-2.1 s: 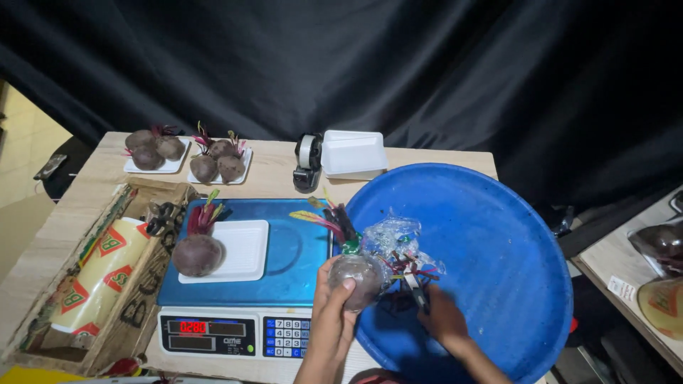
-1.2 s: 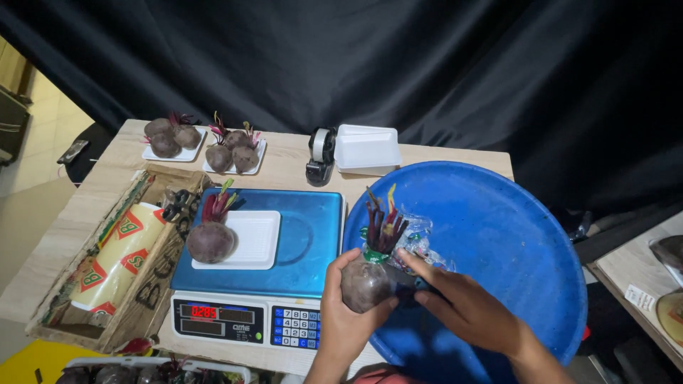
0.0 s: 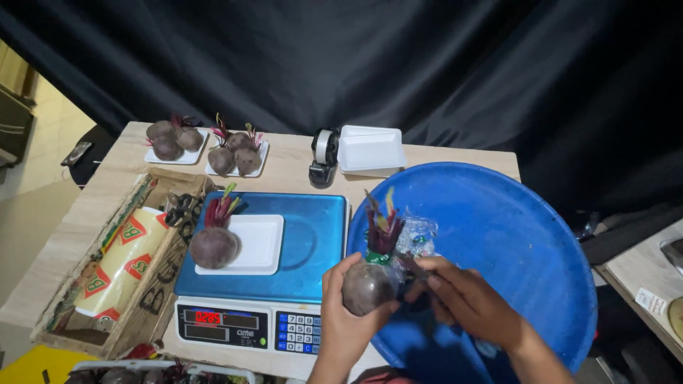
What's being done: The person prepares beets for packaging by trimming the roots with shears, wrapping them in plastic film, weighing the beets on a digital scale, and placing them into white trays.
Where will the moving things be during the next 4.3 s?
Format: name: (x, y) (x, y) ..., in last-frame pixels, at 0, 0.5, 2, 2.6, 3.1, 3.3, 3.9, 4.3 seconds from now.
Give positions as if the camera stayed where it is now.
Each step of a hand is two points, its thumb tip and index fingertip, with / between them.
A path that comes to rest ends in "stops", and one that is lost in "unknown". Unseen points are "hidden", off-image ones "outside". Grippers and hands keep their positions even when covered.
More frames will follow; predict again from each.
blue-handled knife: (423, 277) (426, 276) (410, 279) (419, 285) (409, 278) (408, 278) (418, 278) (413, 275)
right hand: (432, 282)/(411, 263) (432, 281)/(420, 261) (411, 285)/(423, 305) (416, 296)/(405, 251) (410, 288)/(397, 254) (406, 285)/(394, 252) (408, 282)/(388, 249) (404, 281)/(387, 250)

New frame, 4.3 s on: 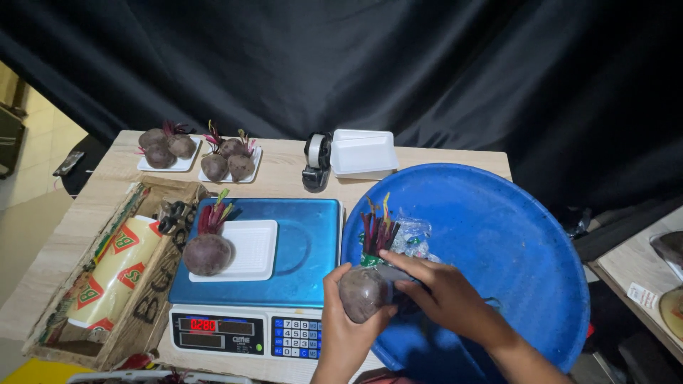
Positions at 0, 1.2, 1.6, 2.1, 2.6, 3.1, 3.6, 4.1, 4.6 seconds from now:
beet with red stems: (364, 290) (371, 295) (377, 298) (378, 303) (375, 294) (361, 279) (382, 277) (403, 274) (421, 267)
blue-handled knife: (406, 277) (394, 277) (394, 278) (392, 279) (396, 272) (436, 249) hidden hidden hidden
green tape band: (370, 260) (371, 266) (377, 268) (376, 272) (376, 260) (365, 255) (383, 257) (394, 266) (409, 257)
clear plastic wrap piece: (364, 292) (371, 297) (377, 300) (378, 305) (375, 296) (361, 282) (382, 278) (404, 276) (424, 270)
left hand: (394, 308)/(350, 266) (395, 316)/(359, 271) (398, 322)/(372, 287) (395, 330)/(373, 287) (390, 313)/(363, 269) (386, 295)/(350, 260) (384, 280)/(371, 263) (379, 272)/(385, 266) (405, 263)/(397, 272)
right hand: (397, 283)/(379, 253) (398, 287)/(379, 261) (405, 286)/(389, 264) (394, 286)/(380, 256) (382, 273)/(374, 241) (431, 256)/(428, 233) (399, 290)/(398, 255) (383, 290)/(398, 256) (402, 280)/(420, 245)

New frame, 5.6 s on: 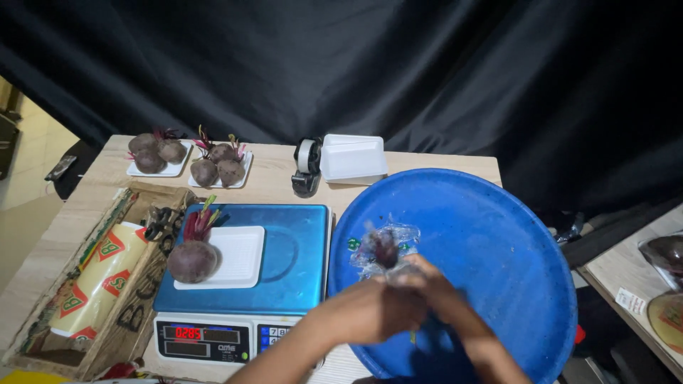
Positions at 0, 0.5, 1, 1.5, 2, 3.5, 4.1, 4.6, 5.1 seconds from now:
beet with red stems: (400, 277) (430, 281) (425, 266) (415, 253) (397, 263) (367, 258) (386, 261) (387, 275) (368, 277)
green tape band: (389, 263) (402, 248) stops
clear plastic wrap piece: (400, 276) (427, 275) (426, 261) (416, 249) (399, 264) (390, 259) (404, 264) (411, 270) (441, 251)
left hand: (414, 322)/(403, 329) (361, 263)/(357, 269) (373, 244)/(382, 239) (424, 281)/(428, 284) (394, 269)/(394, 232) (352, 266)/(372, 244) (358, 251)/(384, 242) (378, 281)/(385, 253) (368, 290)/(358, 253)
right hand: (398, 278)/(398, 266) (452, 266)/(419, 267) (444, 260)/(426, 243) (429, 246)/(425, 232) (425, 248)/(405, 247) (422, 269)/(408, 243) (426, 263)/(429, 268) (440, 257)/(443, 268) (460, 243)/(459, 235)

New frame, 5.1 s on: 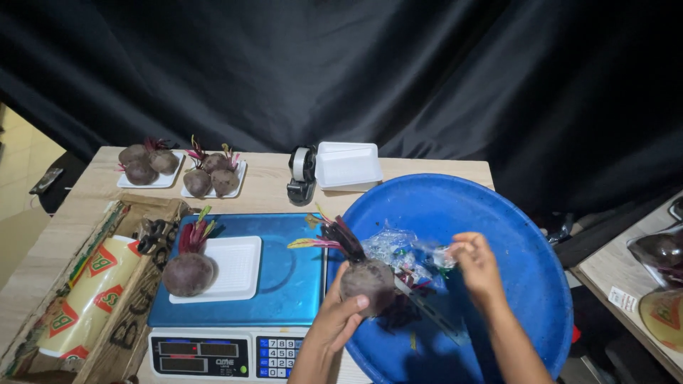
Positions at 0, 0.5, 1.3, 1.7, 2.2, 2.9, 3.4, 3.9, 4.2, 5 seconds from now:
beet with red stems: (367, 285) (370, 281) (373, 292) (373, 298) (372, 296) (372, 286) stops
blue-handled knife: (429, 310) (430, 309) (417, 285) (404, 286) (403, 280) (416, 280) (409, 277) (405, 274) (406, 274) (424, 282)
left hand: (367, 299)/(356, 261) (344, 267)/(363, 259) (381, 300)/(372, 271) (383, 309)/(376, 275) (384, 309)/(376, 277) (392, 300)/(371, 262) (393, 298)/(370, 259) (391, 301)/(366, 257) stops
right hand: (456, 248)/(455, 240) (429, 328)/(431, 306) (420, 299)/(404, 262) (411, 297)/(396, 252) (404, 291)/(389, 250) (426, 293)/(406, 242) (411, 291)/(397, 244) (403, 284)/(398, 244) (405, 284)/(396, 246) (431, 300)/(418, 244)

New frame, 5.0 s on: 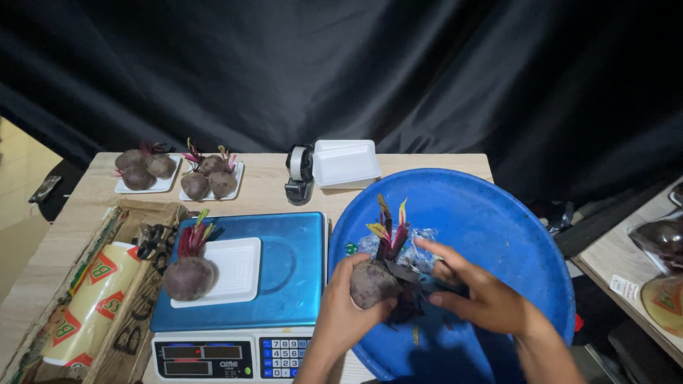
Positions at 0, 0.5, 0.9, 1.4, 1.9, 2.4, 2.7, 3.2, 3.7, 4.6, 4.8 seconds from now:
beet with red stems: (376, 283) (377, 283) (376, 281) (365, 277) (364, 270) (368, 273) (369, 274) (368, 274) (375, 280) (375, 274) (379, 277)
blue-handled knife: (423, 279) (418, 286) (407, 277) (420, 274) (415, 288) (400, 281) (396, 279) (404, 275) (398, 266) (443, 313) (428, 313)
left hand: (393, 301)/(370, 257) (396, 302)/(373, 258) (396, 300)/(371, 257) (376, 280)/(360, 258) (392, 284)/(351, 244) (391, 284)/(353, 247) (389, 287)/(355, 248) (396, 291)/(354, 248) (397, 299)/(360, 253) (395, 287)/(360, 252) (396, 288)/(364, 256)
right hand: (432, 297)/(417, 241) (418, 306)/(397, 266) (405, 291)/(387, 262) (422, 287)/(407, 255) (412, 302)/(396, 257) (400, 290)/(402, 237) (398, 293)/(384, 253) (400, 285)/(387, 250) (398, 276)/(385, 248) (428, 283)/(408, 254) (412, 281)/(402, 244)

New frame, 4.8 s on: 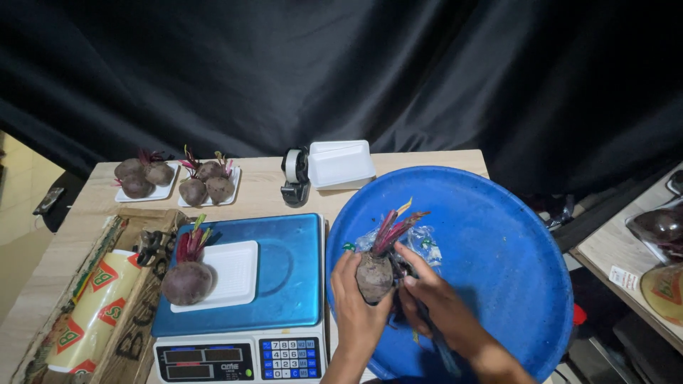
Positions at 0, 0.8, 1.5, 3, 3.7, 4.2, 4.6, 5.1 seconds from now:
blue-handled knife: (423, 309) (423, 298) (419, 270) (439, 318) (459, 317) (450, 309) (445, 320) (427, 292)
left hand: (391, 286)/(358, 255) (389, 290)/(360, 261) (400, 295)/(359, 255) (401, 302)/(363, 257) (392, 296)/(376, 266) (390, 304)/(383, 274) (391, 300)/(381, 270) (392, 301)/(381, 267)
right hand: (405, 278)/(395, 242) (408, 264)/(392, 244) (402, 277)/(388, 251) (426, 302)/(409, 268) (443, 287)/(422, 253) (438, 281)/(426, 240) (426, 293)/(418, 257) (415, 298)/(411, 263)

